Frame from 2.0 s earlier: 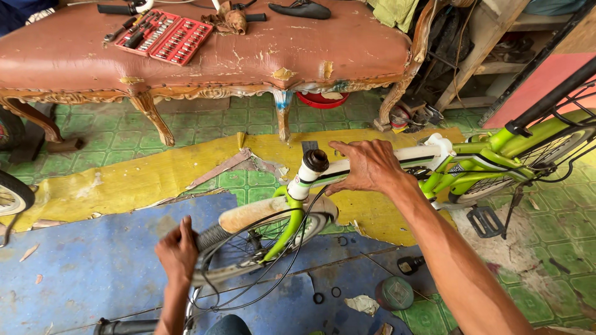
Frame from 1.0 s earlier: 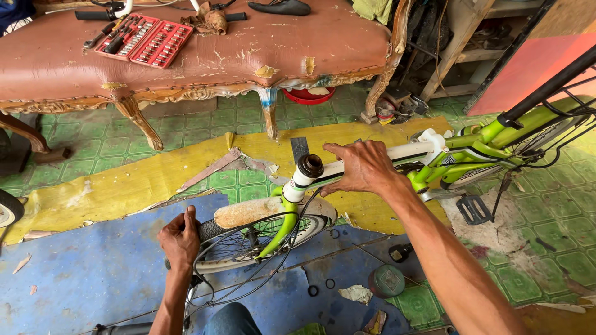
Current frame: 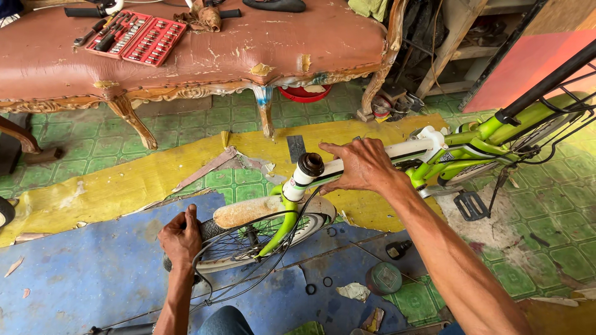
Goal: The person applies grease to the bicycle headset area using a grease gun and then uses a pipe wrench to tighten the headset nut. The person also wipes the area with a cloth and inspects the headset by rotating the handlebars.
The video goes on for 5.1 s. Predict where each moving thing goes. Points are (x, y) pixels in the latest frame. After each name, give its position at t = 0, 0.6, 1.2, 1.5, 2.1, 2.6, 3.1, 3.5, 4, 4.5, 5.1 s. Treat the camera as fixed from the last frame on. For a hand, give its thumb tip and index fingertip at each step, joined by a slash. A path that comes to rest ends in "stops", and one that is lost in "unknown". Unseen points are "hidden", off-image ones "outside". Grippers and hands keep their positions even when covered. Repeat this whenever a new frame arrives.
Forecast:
green and white folding bicycle: (337, 167) (338, 168) (340, 167) (338, 168) (340, 168) (342, 167) (342, 171) (338, 181) (335, 180) (327, 175) (339, 176)
left hand: (192, 200)/(196, 216) (196, 198)/(201, 217) (200, 199)/(204, 217) (198, 200)/(203, 218) (202, 198)/(206, 219) (206, 197)/(208, 219) (202, 201)/(209, 222) (181, 213)/(186, 211) (330, 327)/(309, 300) (294, 230)/(280, 228) (291, 231)/(280, 236)
right hand: (325, 197)/(324, 146) (324, 199)/(323, 148) (327, 199)/(325, 150) (326, 200)/(324, 152) (327, 200)/(326, 151) (329, 199)/(327, 153) (330, 202)/(329, 155) (326, 210)/(325, 153) (319, 209)/(325, 140) (316, 207)/(319, 138) (476, 248)/(486, 238)

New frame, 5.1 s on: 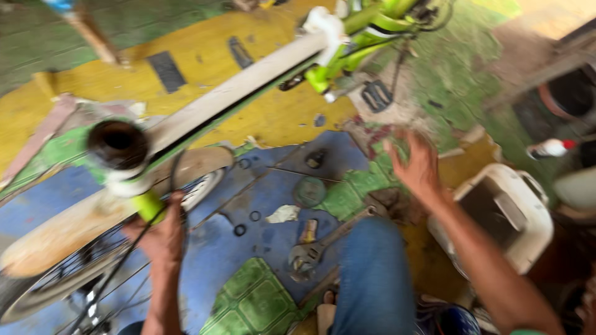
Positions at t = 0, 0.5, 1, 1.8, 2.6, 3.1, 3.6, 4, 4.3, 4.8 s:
green and white folding bicycle: (219, 100) (205, 91) (217, 87) (230, 89) (280, 71) (266, 74) (267, 72) (276, 67) (282, 69) (271, 75)
large adjustable wrench: (332, 238) (332, 238) (332, 238) (325, 182) (301, 149) (260, 133) (239, 218) (286, 198) (307, 145) (266, 136)
left hand: (180, 192)/(168, 202) (167, 185)/(166, 201) (180, 182)/(167, 182) (189, 185)/(184, 189) (208, 185)/(201, 184) (208, 181)/(202, 183) (207, 176)/(196, 174) (208, 177)/(198, 174) stops
right hand: (385, 140)/(393, 127) (377, 250)/(379, 244) (315, 239)/(317, 232) (316, 180)/(315, 178) (286, 127)/(285, 133) (258, 113)/(258, 123) (238, 151)/(268, 183) (281, 150)/(306, 177) (285, 114)/(309, 127) (264, 112)/(288, 120)

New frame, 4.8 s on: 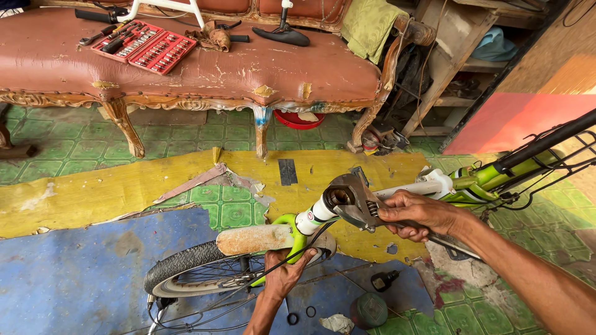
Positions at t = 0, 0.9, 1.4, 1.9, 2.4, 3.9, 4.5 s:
green and white folding bicycle: (386, 194) (388, 194) (400, 195) (392, 198) (391, 195) (392, 198) (395, 198)
large adjustable wrench: (396, 221) (368, 267) (425, 240) (414, 242) (411, 250) (417, 246) (419, 235)
right hand: (381, 213)/(393, 225) (364, 233)/(364, 278) (400, 222)/(412, 245) (391, 225)/(395, 238) (378, 219)/(397, 251) (392, 224)/(402, 249) (392, 219)/(407, 243)

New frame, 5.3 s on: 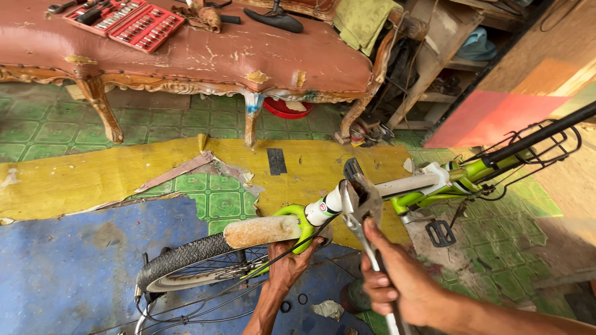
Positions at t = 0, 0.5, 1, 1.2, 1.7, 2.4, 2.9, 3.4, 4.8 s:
green and white folding bicycle: (389, 189) (396, 186) (393, 191) (391, 191) (389, 193) (371, 187) (372, 189) (390, 189) (394, 182)
large adjustable wrench: (372, 256) (424, 262) (419, 233) (413, 236) (372, 262) (435, 297) (435, 262) (414, 226) (426, 245)
right hand: (373, 225)/(369, 269) (403, 233)/(413, 265) (396, 216)/(407, 239) (392, 214)/(404, 241) (372, 228)/(370, 276) (443, 286)/(449, 317) (414, 234)/(427, 266) (394, 210)/(404, 228) (400, 216)/(414, 246)

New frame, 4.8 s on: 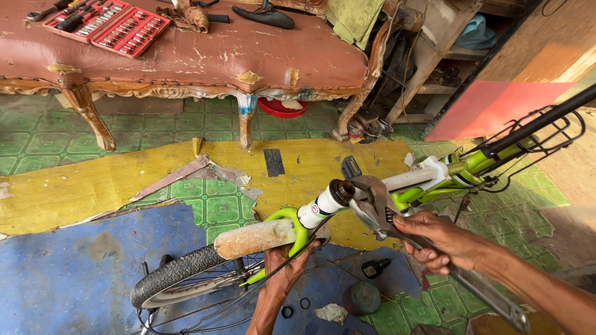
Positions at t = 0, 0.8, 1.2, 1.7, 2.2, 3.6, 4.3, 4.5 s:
large adjustable wrench: (428, 249) (414, 240) (377, 267) (437, 263) (416, 227) (422, 273) (415, 225) (410, 221)
right hand: (400, 219)/(416, 250) (386, 210)/(405, 243) (375, 229)/(374, 279) (408, 230)/(420, 259) (392, 210)/(407, 233) (402, 240)/(412, 276) (393, 208)/(407, 231) (388, 205)/(402, 229)

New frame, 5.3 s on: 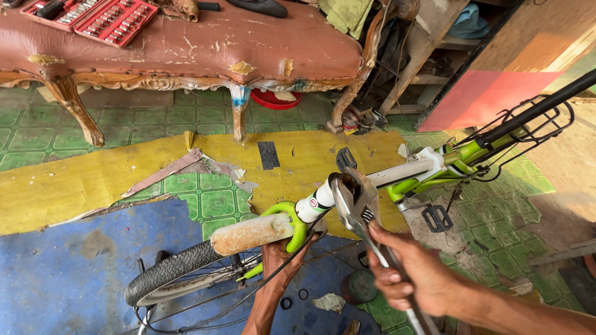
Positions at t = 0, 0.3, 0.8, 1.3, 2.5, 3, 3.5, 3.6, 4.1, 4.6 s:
green and white folding bicycle: (384, 178) (388, 178) (389, 182) (391, 184) (395, 182) (387, 178) (381, 178) (381, 176) (388, 179) (381, 177)
large adjustable wrench: (382, 255) (424, 254) (412, 215) (411, 251) (412, 217) (411, 238) (412, 266) (419, 260) (411, 214) (399, 244)
right hand: (379, 228)/(378, 267) (403, 233)/(415, 258) (390, 203)/(404, 222) (388, 219)/(404, 257) (391, 209)/(407, 225) (382, 212)/(400, 242) (401, 239)/(407, 275) (406, 236)/(414, 270) (389, 203)/(406, 218) (380, 215)/(393, 245)

